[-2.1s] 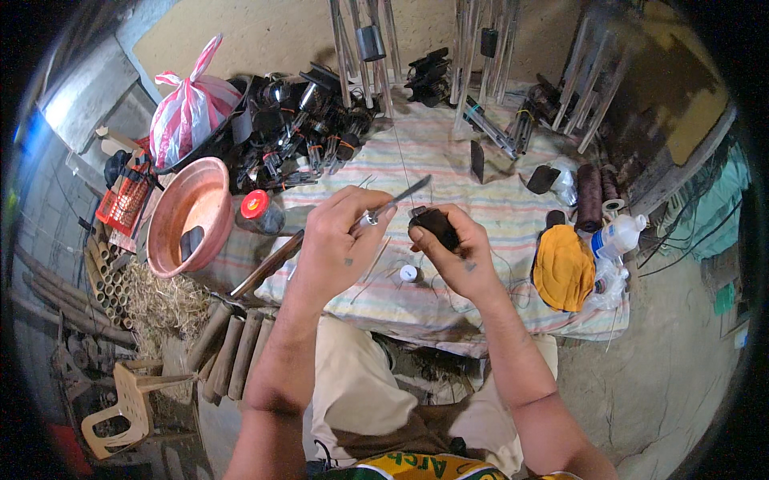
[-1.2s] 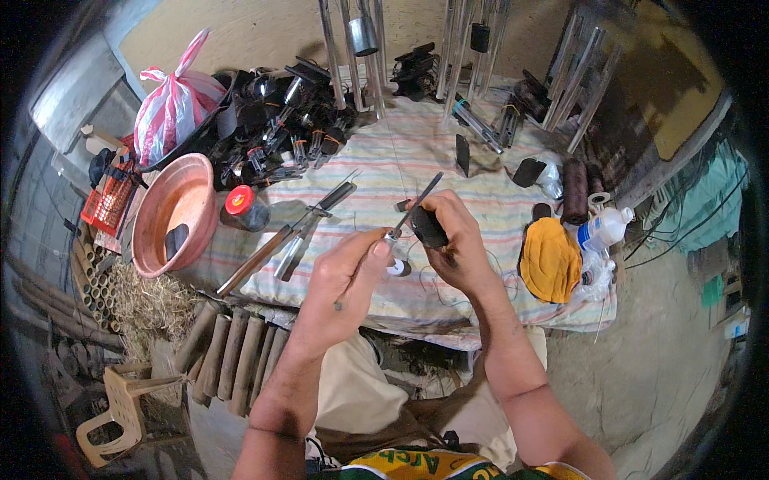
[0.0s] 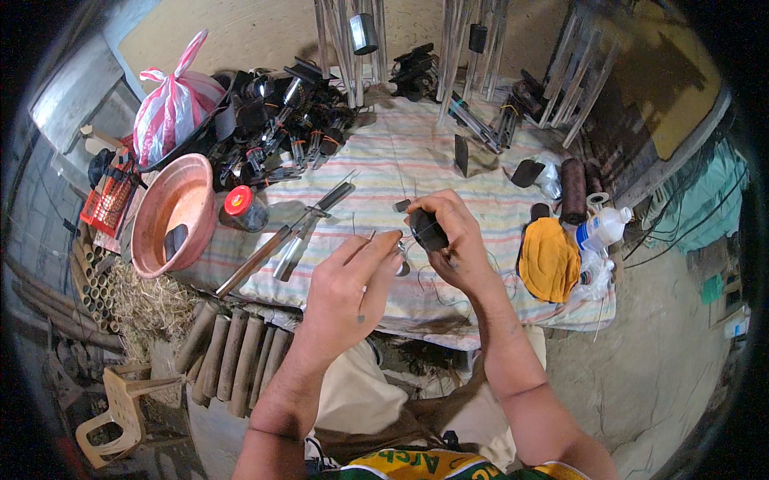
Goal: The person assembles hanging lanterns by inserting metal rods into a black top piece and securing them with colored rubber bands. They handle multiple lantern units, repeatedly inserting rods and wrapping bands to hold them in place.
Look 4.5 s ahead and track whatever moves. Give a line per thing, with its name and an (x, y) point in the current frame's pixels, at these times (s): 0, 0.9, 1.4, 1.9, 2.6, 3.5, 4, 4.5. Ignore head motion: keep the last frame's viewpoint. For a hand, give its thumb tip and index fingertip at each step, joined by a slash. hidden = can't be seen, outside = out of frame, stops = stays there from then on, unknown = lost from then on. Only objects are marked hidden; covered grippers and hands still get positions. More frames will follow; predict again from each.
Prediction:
metal-handled knife: (406, 244) (409, 247) (360, 237) (382, 225) (300, 245) hidden hidden hidden
black wind-catcher plate: (428, 230) (431, 235) (431, 227) (426, 226) (432, 215) (441, 180) (434, 176) (449, 181)
thin wooden stick: hidden hidden hidden hidden hidden (625, 316) (597, 303) hidden
left hand: (394, 258)/(396, 234) (393, 276)/(395, 243) (375, 265)/(370, 246) (408, 241)/(402, 232) (305, 267)/(293, 238) (594, 322)/(597, 315) (592, 316)/(592, 313) (655, 327)/(663, 320)
right hand: (426, 235)/(414, 208) (427, 242)/(414, 216) (408, 232)/(412, 215) (400, 236)/(401, 219) (406, 222)/(406, 214) (435, 190)/(434, 179) (425, 183)/(424, 177) (443, 188)/(443, 182)

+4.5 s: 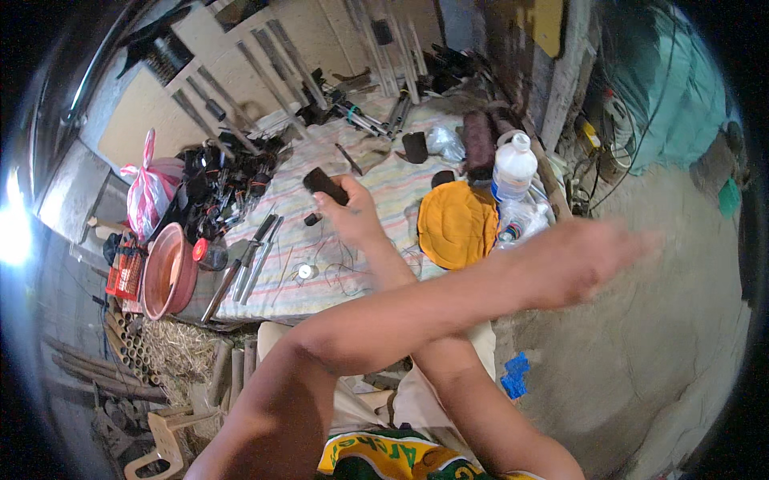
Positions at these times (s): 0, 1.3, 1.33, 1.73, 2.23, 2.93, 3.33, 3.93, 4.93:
black wind-catcher plate: (324, 187) (268, 242) stops
thin wooden stick: hidden (202, 282) (201, 282) (208, 283) (212, 286) (214, 286) (220, 287) stops
left hand: (606, 268)/(618, 255) (223, 267)/(222, 267) (225, 268)/(223, 268) (234, 268)/(231, 266) (238, 273)/(231, 266) stops
right hand: (317, 196)/(323, 190) (278, 251)/(287, 240) (278, 251)/(287, 240) (276, 251)/(287, 242) (275, 252)/(286, 242) stops

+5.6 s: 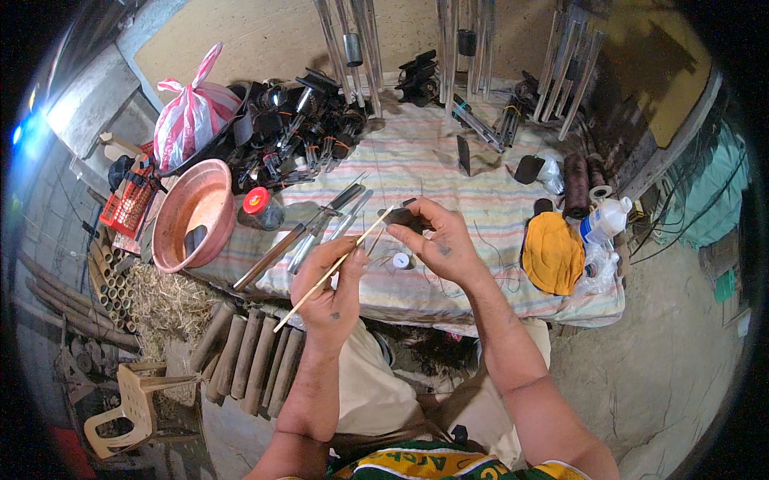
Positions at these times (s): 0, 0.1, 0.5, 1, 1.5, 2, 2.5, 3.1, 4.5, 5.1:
black wind-catcher plate: (402, 220) (401, 220) (401, 219) (401, 220) (400, 220) (401, 219) (400, 199) (372, 147) stops
thin wooden stick: (333, 269) (330, 267) (329, 269) (331, 268) (331, 268) (333, 267) (294, 284) (264, 306) (632, 305) hidden
left hand: (352, 253)/(348, 242) (352, 254)/(345, 243) (352, 254)/(343, 243) (354, 254)/(346, 242) (353, 253)/(346, 243) (355, 253)/(349, 243) (315, 273)/(310, 262) (282, 304)/(274, 293) (560, 375)/(563, 355) (356, 338)/(355, 328)
right hand: (394, 232)/(400, 222) (393, 233)/(400, 223) (393, 232)/(400, 221) (393, 232)/(399, 223) (392, 232)/(399, 222) (393, 232)/(399, 223) (397, 202)/(399, 193) (401, 200)/(405, 189) (625, 309)/(625, 307) (600, 280)/(603, 278)

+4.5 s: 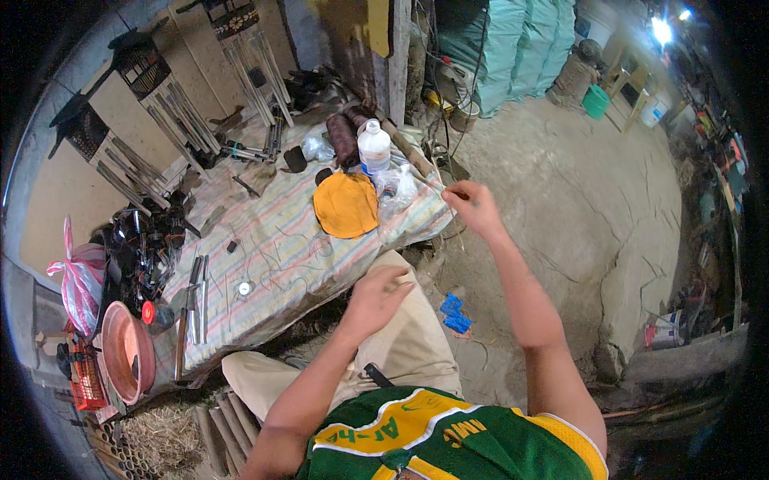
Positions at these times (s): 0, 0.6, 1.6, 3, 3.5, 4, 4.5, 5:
thin wooden stick: (437, 192) hidden hidden hidden hidden (392, 203) stops
orange rubber band: hidden hidden hidden (367, 194) (284, 286) (316, 298) hidden hidden
left hand: (409, 288)/(403, 272) (256, 359)/(253, 353) (242, 376)/(240, 373) (262, 349)/(259, 343) (278, 294)/(280, 293) (309, 311)/(308, 300) (277, 338)/(274, 325) (261, 341)/(263, 329)
right hand: (444, 197)/(448, 195) (423, 189)/(427, 185) (402, 187)/(410, 184) (366, 192)/(359, 181) (305, 255)/(282, 262) (334, 268)/(318, 266) (404, 193)/(408, 185) (398, 183)/(393, 177)

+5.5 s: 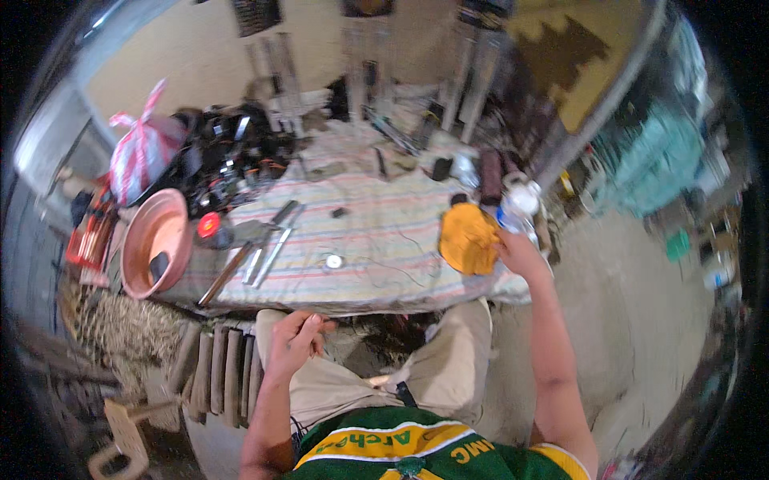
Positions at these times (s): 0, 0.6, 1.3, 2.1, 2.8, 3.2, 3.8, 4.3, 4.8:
black wind-catcher plate: (305, 166) (305, 166) (285, 227) (147, 279) hidden hidden (284, 130) (248, 119) (241, 110)
black lantern chime with metal rods: (267, 50) (267, 50) (276, 41) (250, 47) (223, 48) (248, 48) (245, 56) (246, 52) (240, 55)
left hand: (316, 316)/(325, 317) (307, 183)/(290, 170) (301, 230)/(294, 233) (172, 273)/(164, 263) (269, 176)/(268, 172) (211, 149)/(205, 131) (304, 141)/(306, 135) (267, 128)/(261, 131) (252, 112)/(264, 119)
right hand: (497, 246)/(498, 238) (474, 210)/(471, 194) (262, 61)/(273, 51) (246, 57)/(255, 52) (221, 45)/(225, 50) (240, 54)/(250, 52) (232, 58)/(242, 58) (238, 56)/(249, 59) (237, 41)/(244, 53)

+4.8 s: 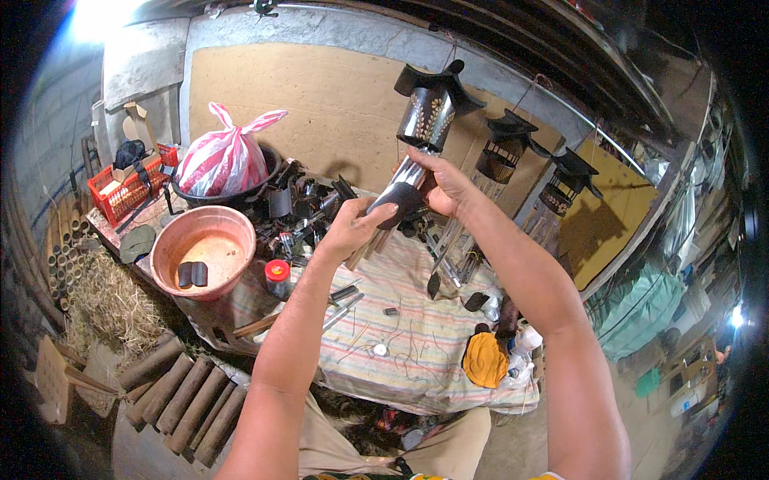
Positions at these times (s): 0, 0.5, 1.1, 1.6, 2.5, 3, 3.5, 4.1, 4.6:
black wind-catcher plate: (395, 204) (381, 197) (363, 194) (357, 158) (352, 166) (358, 164) (358, 164) (357, 172) (362, 148)
black lantern chime with metal rods: (416, 162) (406, 155) (408, 150) (394, 143) (395, 143) (394, 146) (399, 141) (392, 141) (396, 126)
orange rubber band: hidden hidden hidden (257, 193) (347, 195) (278, 216) (309, 183) (360, 149) (419, 224)
left hand: (393, 207)/(389, 215) (381, 207)/(368, 209) (364, 205)/(356, 180) (234, 172)/(244, 162) (353, 179)/(349, 166) (264, 188)/(277, 183) (282, 155)/(298, 155) (383, 173)/(338, 129) (428, 320)/(437, 304)
right hand: (411, 146)/(404, 156) (407, 177)/(418, 168) (388, 203)/(378, 190) (378, 176)/(372, 162) (374, 184)/(360, 161) (378, 179)/(367, 160) (377, 172)/(366, 144) (366, 176)/(350, 123) (366, 138)/(358, 114)

